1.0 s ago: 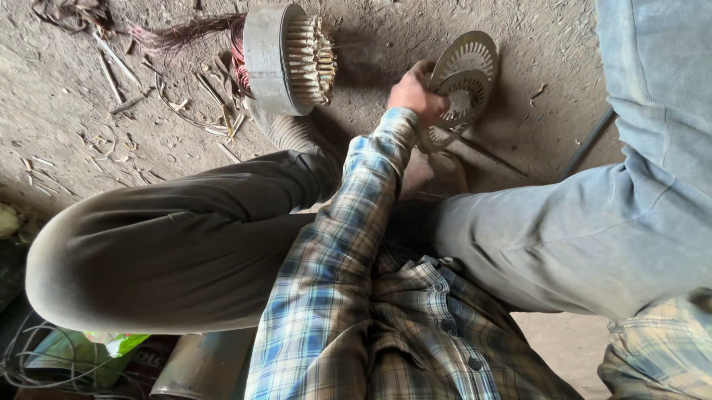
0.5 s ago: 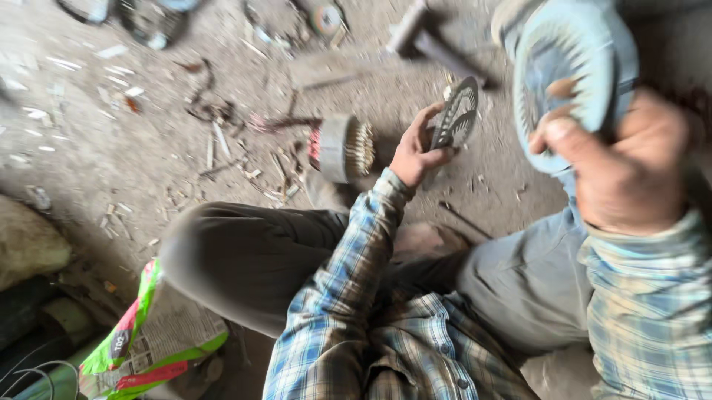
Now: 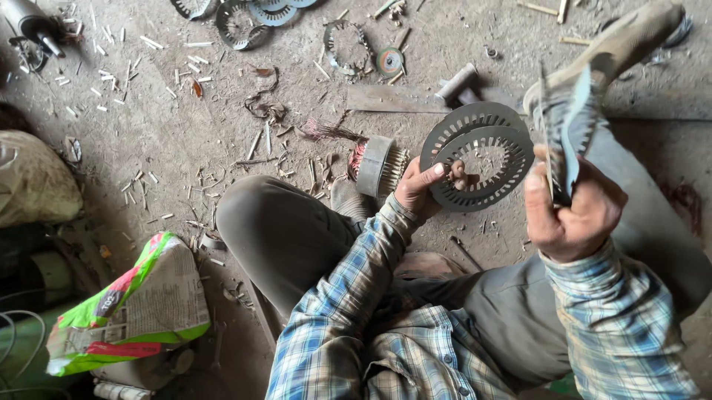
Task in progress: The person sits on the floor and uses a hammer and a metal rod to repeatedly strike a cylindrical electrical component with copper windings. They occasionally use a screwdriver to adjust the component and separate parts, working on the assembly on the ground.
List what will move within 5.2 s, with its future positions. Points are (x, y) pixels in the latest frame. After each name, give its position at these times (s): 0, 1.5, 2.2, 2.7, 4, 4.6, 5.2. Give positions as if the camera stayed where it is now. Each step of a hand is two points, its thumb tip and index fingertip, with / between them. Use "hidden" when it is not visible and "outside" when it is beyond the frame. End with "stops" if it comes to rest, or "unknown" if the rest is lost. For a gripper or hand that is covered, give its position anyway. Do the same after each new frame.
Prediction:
stator with copper windings: (378, 167) (378, 167) (378, 167) (378, 167) (383, 161) (392, 131) (390, 143)
left hand: (439, 167)/(455, 161) (349, 32)/(349, 4) (357, 88)/(353, 58) (350, 118)/(346, 87) (371, 134)/(364, 154) (407, 153)/(398, 143) (389, 169)/(394, 157)
right hand: (534, 171)/(537, 165) (448, 219)/(446, 186) (488, 242)/(491, 231) (472, 268)/(481, 256) (433, 185)/(438, 140) (442, 181)/(445, 149) (456, 194)/(457, 146)

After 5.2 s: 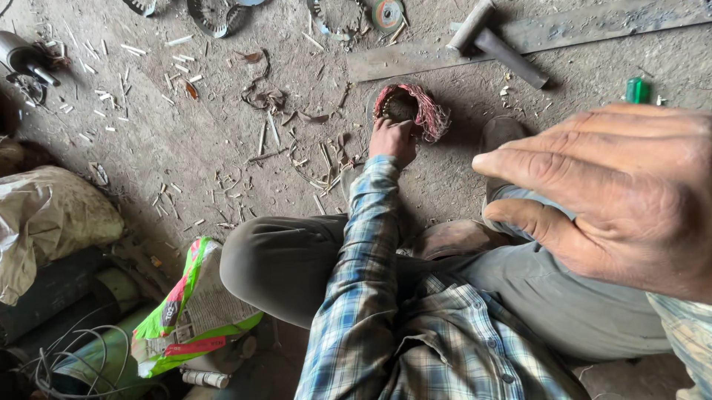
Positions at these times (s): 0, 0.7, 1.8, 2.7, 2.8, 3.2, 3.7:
metal hammer: (489, 41) (488, 47) (470, 97) (451, 103) (458, 91) (427, 74) (411, 77)
left hand: (406, 140)/(409, 125) (413, 142)/(382, 90) (402, 147)/(374, 96) (399, 147)/(373, 100) (394, 146)/(373, 98) (405, 146)/(375, 96) (420, 150)/(364, 126)
right hand: (489, 218)/(484, 161) (504, 93)/(513, 52) (478, 122)/(480, 129) (459, 123)/(473, 126) (471, 109)/(469, 102) (438, 93)/(452, 100) (433, 87)/(434, 77)

